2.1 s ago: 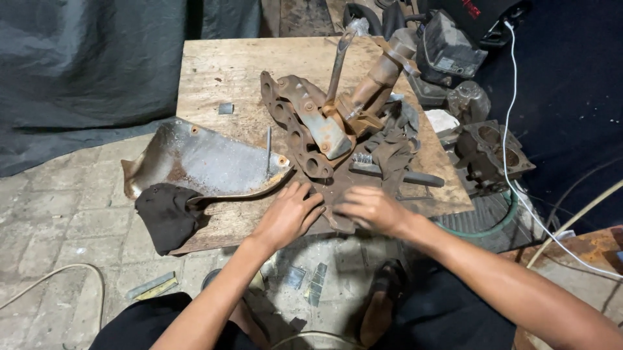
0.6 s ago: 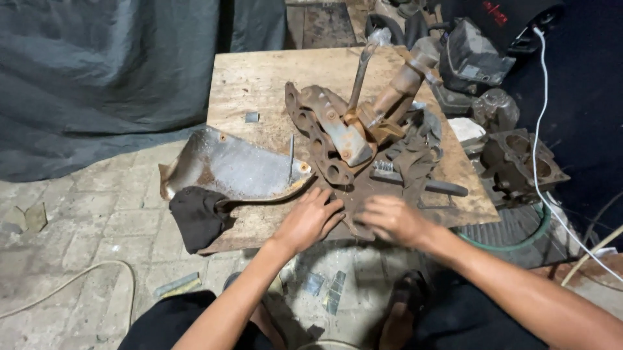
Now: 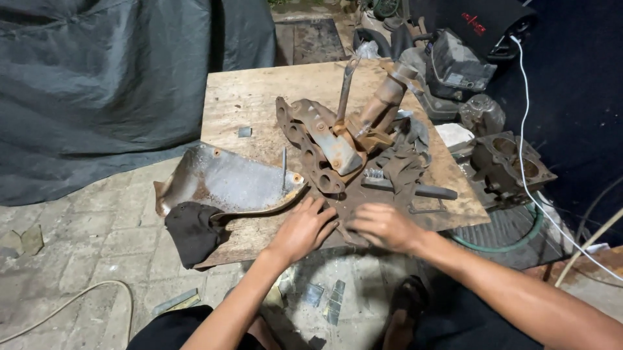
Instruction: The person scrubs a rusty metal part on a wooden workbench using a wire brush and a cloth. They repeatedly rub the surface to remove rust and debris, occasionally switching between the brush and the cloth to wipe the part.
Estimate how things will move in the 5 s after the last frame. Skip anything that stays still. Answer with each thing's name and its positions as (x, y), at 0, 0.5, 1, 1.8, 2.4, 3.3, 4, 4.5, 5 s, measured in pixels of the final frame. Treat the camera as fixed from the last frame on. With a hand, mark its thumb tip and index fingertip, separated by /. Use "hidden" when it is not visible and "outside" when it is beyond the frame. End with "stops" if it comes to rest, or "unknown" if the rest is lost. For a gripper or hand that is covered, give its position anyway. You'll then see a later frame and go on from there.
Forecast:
right hand: (355, 233)/(348, 228) (356, 230)/(348, 225) (352, 237)/(345, 232) (356, 221)/(352, 216) (352, 230)/(351, 228) (355, 233)/(351, 230) (352, 238)/(348, 239) (359, 226)/(354, 227) (356, 232)/(350, 227)

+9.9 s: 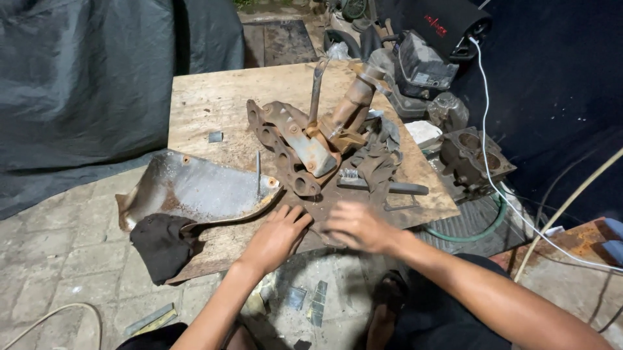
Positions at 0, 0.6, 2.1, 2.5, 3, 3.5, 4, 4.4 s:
small gray-brown scrubbing cloth: hidden (335, 235) hidden hidden (330, 234) (387, 173) (394, 188) (378, 185)
left hand: (303, 231)/(308, 222) (304, 230)/(308, 219) (304, 227)/(309, 217) (307, 224)/(308, 217) (305, 221)/(306, 215) (301, 217)/(307, 211) (304, 212)/(304, 213) (301, 207)/(303, 204)
right hand: (332, 229)/(323, 226) (335, 228)/(325, 222) (331, 233)/(322, 227) (334, 220)/(327, 215) (329, 225)/(327, 225) (367, 173)/(370, 166) (380, 182)/(381, 174) (375, 185)/(372, 184)

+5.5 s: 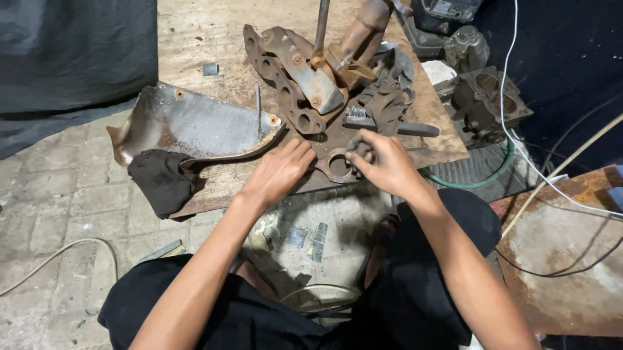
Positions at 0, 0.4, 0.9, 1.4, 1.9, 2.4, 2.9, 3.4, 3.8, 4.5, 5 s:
small gray-brown scrubbing cloth: (361, 150) (349, 164) (340, 159) (337, 160) (339, 158) (336, 150) (335, 156) (331, 158) (331, 153) stops
left hand: (302, 158)/(305, 159) (303, 160)/(306, 160) (302, 161)/(309, 159) (301, 159)/(308, 157) (303, 161)/(311, 156) (306, 165)/(312, 154) (309, 169)/(309, 155) stops
right hand: (354, 158)/(351, 151) (341, 171)/(340, 166) (337, 167)/(333, 162) (336, 170)/(332, 163) (336, 168)/(329, 161) (334, 166)/(331, 151) (335, 167)/(334, 155) (330, 170)/(327, 153) (330, 167)/(327, 153) (334, 168)/(329, 151) (329, 165)/(325, 157)

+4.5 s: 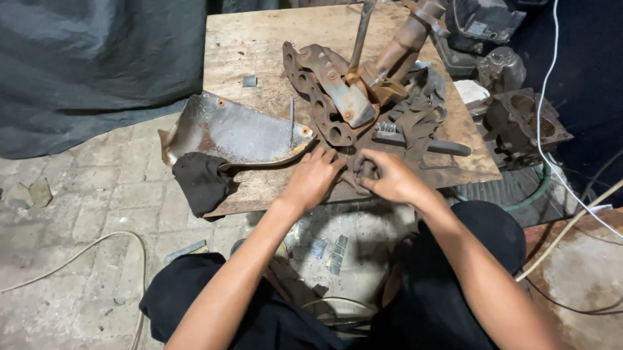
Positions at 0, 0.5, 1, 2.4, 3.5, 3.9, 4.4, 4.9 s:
small gray-brown scrubbing cloth: (365, 167) (362, 164) (362, 171) (361, 167) (364, 170) (362, 172) (357, 164) (375, 154)
right hand: (365, 180)/(361, 163) (361, 176)/(358, 168) (362, 180)/(358, 171) (360, 178)/(354, 163) (361, 183)/(355, 171) (357, 182)/(353, 170) (355, 175)/(351, 158) (364, 162)/(363, 147)

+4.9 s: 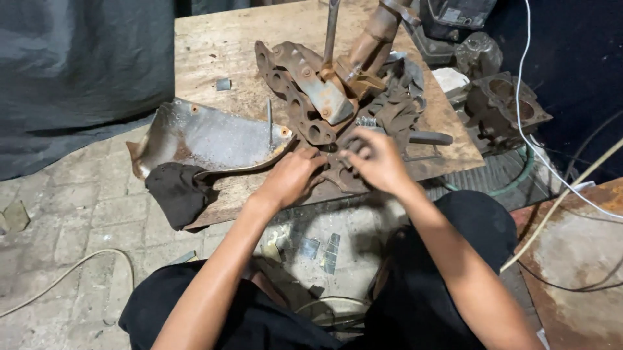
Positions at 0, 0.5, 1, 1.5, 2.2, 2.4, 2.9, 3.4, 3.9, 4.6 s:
small gray-brown scrubbing cloth: (356, 148) (372, 160) (360, 172) (352, 172) (356, 172) (354, 171) (360, 173) (352, 170) (354, 168) (357, 166)
left hand: (323, 179)/(325, 165) (311, 177)/(317, 165) (310, 177)/(318, 167) (312, 176)/(321, 165) (311, 176)/(322, 163) (310, 177)/(321, 163) (309, 178)/(323, 160) (319, 181)/(322, 163) stops
right hand: (346, 157)/(343, 142) (367, 166)/(365, 157) (357, 184)/(353, 175) (350, 181)/(348, 174) (349, 180)/(350, 175) (348, 180)/(349, 175) (353, 181)/(353, 179) (347, 179)/(348, 174) (345, 179)/(346, 174) (345, 176)/(346, 169)

